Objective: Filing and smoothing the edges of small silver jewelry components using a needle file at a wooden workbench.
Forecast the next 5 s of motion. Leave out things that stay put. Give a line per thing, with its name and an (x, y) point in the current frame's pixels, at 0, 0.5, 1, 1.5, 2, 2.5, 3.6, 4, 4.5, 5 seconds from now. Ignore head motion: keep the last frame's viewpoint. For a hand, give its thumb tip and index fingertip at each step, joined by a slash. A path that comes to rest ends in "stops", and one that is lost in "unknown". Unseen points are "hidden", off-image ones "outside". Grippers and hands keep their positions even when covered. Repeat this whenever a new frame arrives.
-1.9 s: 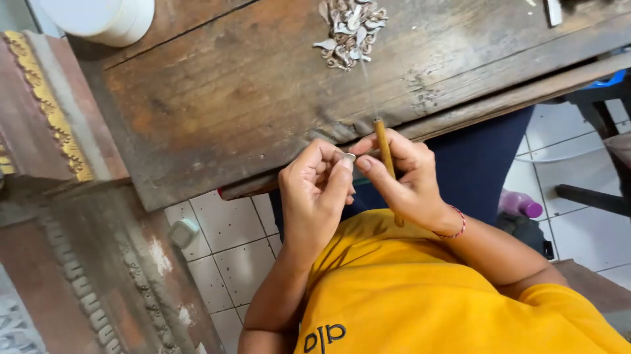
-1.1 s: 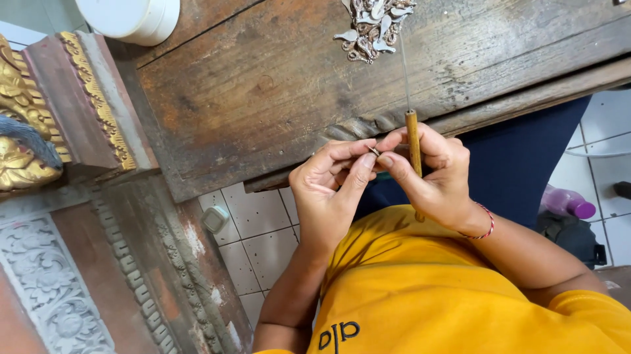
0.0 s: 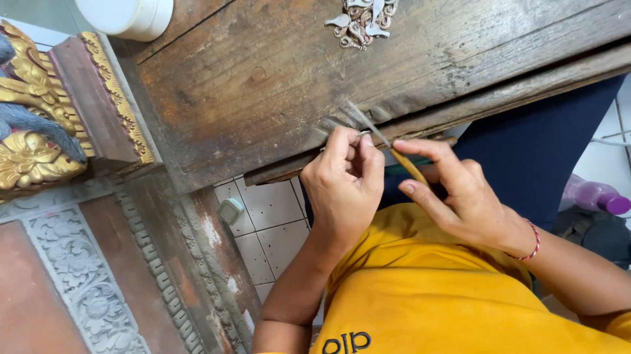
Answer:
needle file with wooden handle: (398, 157) (406, 179) (397, 178) (386, 167) (399, 187) (401, 161) (386, 168) (392, 131) (421, 144) (398, 146)
small silver teardrop jewelry piece: (364, 134) (356, 134) (354, 134) (357, 135) (356, 137) (358, 131) (359, 134) (359, 137) (378, 156) (360, 150)
left hand: (365, 141)/(363, 151) (354, 141)/(357, 156) (349, 143)/(355, 156) (351, 144)/(354, 155) (348, 146)/(356, 151) (355, 137)/(358, 147) (353, 141)/(360, 144) (357, 143)/(362, 148) (369, 161)/(372, 154) (357, 156)/(355, 150)
right hand: (406, 184)/(399, 145) (419, 203)/(403, 170) (409, 200)/(392, 169) (393, 194)/(380, 157) (409, 217)/(394, 181) (414, 189)/(399, 156) (396, 190)/(385, 162) (394, 158)/(392, 107) (383, 162)/(391, 157) (389, 181)/(382, 138)

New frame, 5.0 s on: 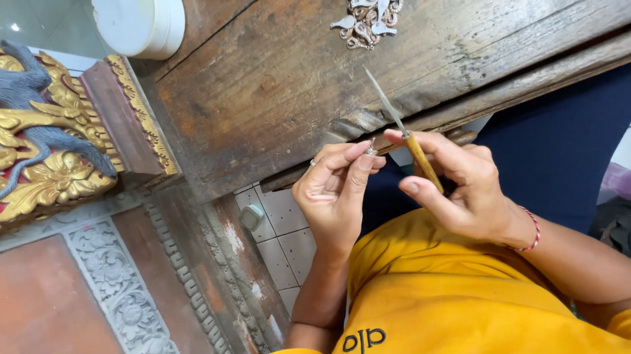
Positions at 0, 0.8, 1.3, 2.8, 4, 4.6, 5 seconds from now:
needle file with wooden handle: (411, 144) (420, 169) (419, 165) (420, 156) (419, 162) (431, 113) (421, 107)
small silver teardrop jewelry piece: (371, 149) (367, 134) (367, 129) (364, 127) (364, 125) (365, 130) (393, 147)
left hand: (368, 156)/(366, 150) (363, 136)/(367, 146) (362, 133)/(368, 147) (365, 132)/(369, 146) (363, 130)/(367, 142) (363, 141)/(362, 143) (387, 157)/(383, 159)
right hand: (404, 180)/(394, 136) (435, 195)/(415, 165) (445, 184)/(415, 161) (451, 170)/(416, 154) (447, 185)/(414, 158) (412, 149)/(408, 121) (401, 144)/(392, 130)

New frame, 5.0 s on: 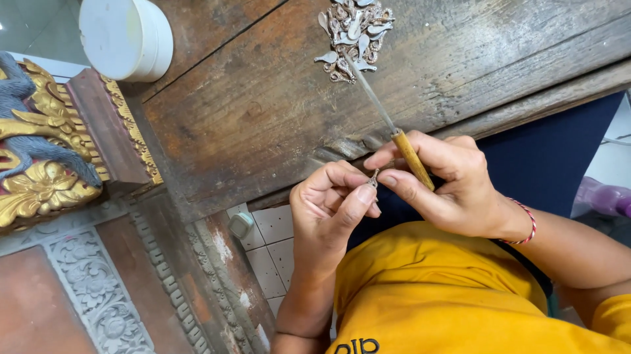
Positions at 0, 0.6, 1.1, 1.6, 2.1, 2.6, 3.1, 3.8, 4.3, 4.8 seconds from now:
needle file with wooden handle: (401, 142) (382, 144) (397, 146) (402, 191) (402, 200) (396, 197) (401, 193) (403, 192) (406, 189) (406, 187)
small silver teardrop jewelry piece: (375, 178) (364, 180) (346, 170) (351, 162) (353, 159) (351, 162) (355, 160) stops
left hand: (369, 188)/(366, 188) (362, 187)/(361, 182) (344, 178)/(345, 175) (352, 172)/(348, 167) (354, 165)/(355, 168) stops
right hand: (382, 177)/(374, 162) (372, 180)/(375, 178) (399, 183)/(406, 126) (415, 209)/(398, 181) (424, 215)/(401, 190) (416, 211)/(394, 187) (417, 207)/(397, 182) stops

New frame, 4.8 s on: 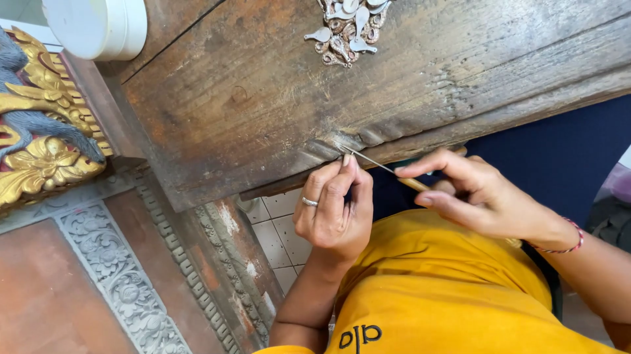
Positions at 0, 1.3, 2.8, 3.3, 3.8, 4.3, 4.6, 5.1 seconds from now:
needle file with wooden handle: (407, 181) (423, 134) (431, 168) (418, 184) (421, 177) (416, 175) (404, 160) (390, 155)
small silver teardrop jewelry piece: (351, 152) (344, 156) (339, 164) (352, 156) (350, 156) stops
left hand: (350, 159)/(354, 165) (343, 172)/(345, 153) (336, 176)/(334, 176) (344, 159)/(350, 172) (341, 158)/(348, 189) stops
right hand: (421, 200)/(397, 176) (423, 165)/(416, 109) (442, 190)/(431, 155) (426, 201)/(411, 176) (427, 196)/(414, 172) (426, 197)/(409, 172) (431, 176)/(396, 158) (410, 173)/(386, 150)

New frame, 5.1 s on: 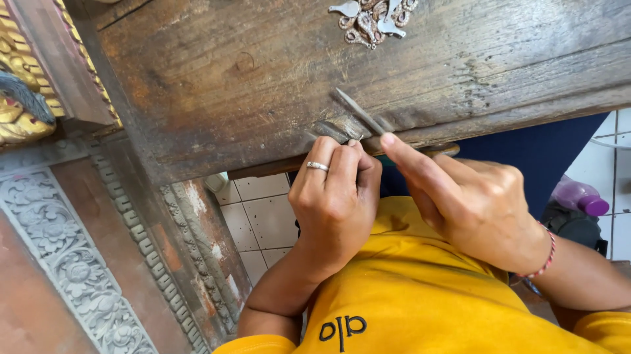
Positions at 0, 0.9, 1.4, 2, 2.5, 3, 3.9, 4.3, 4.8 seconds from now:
needle file with wooden handle: (393, 146) (396, 144) (504, 32) outside outside (411, 119) (420, 169) (406, 183) (391, 168)
small silver teardrop jewelry piece: (355, 140) (356, 137) (328, 88) (299, 31) (304, 41) (356, 133) (359, 144) stops
left hand: (349, 142)/(354, 174) (349, 140)/(354, 172) (325, 93)/(336, 76) (281, 43)/(303, 17) (309, 60)/(309, 35) (354, 148)/(343, 142) (360, 148)/(357, 155) (355, 151)/(361, 154) (359, 150)/(362, 148)
right hand: (410, 166)/(390, 140) (410, 173)/(392, 140) (489, 72)/outside (490, 25)/outside (474, 29)/outside (381, 130)/(379, 126) (426, 190)/(419, 160) (417, 209)/(405, 180) (401, 193)/(388, 164)

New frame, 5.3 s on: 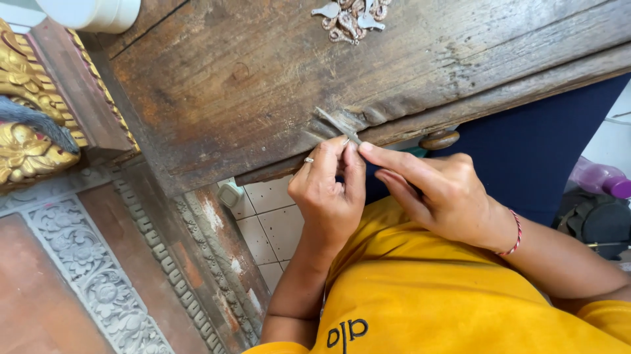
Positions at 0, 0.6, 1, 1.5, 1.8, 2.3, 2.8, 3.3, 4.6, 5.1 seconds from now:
needle file with wooden handle: (371, 154) (380, 160) (377, 160) (370, 146) (396, 172) (391, 178) (379, 164) (384, 169) (391, 166) (379, 167)
right hand: (385, 180)/(369, 150) (391, 182)/(376, 156) (386, 178)/(372, 156) (381, 168)/(369, 141) (406, 193)/(394, 168) (406, 201)/(389, 174) (389, 185)/(375, 160) (395, 190)/(379, 166) (394, 180)/(380, 158) (392, 191)/(378, 164)

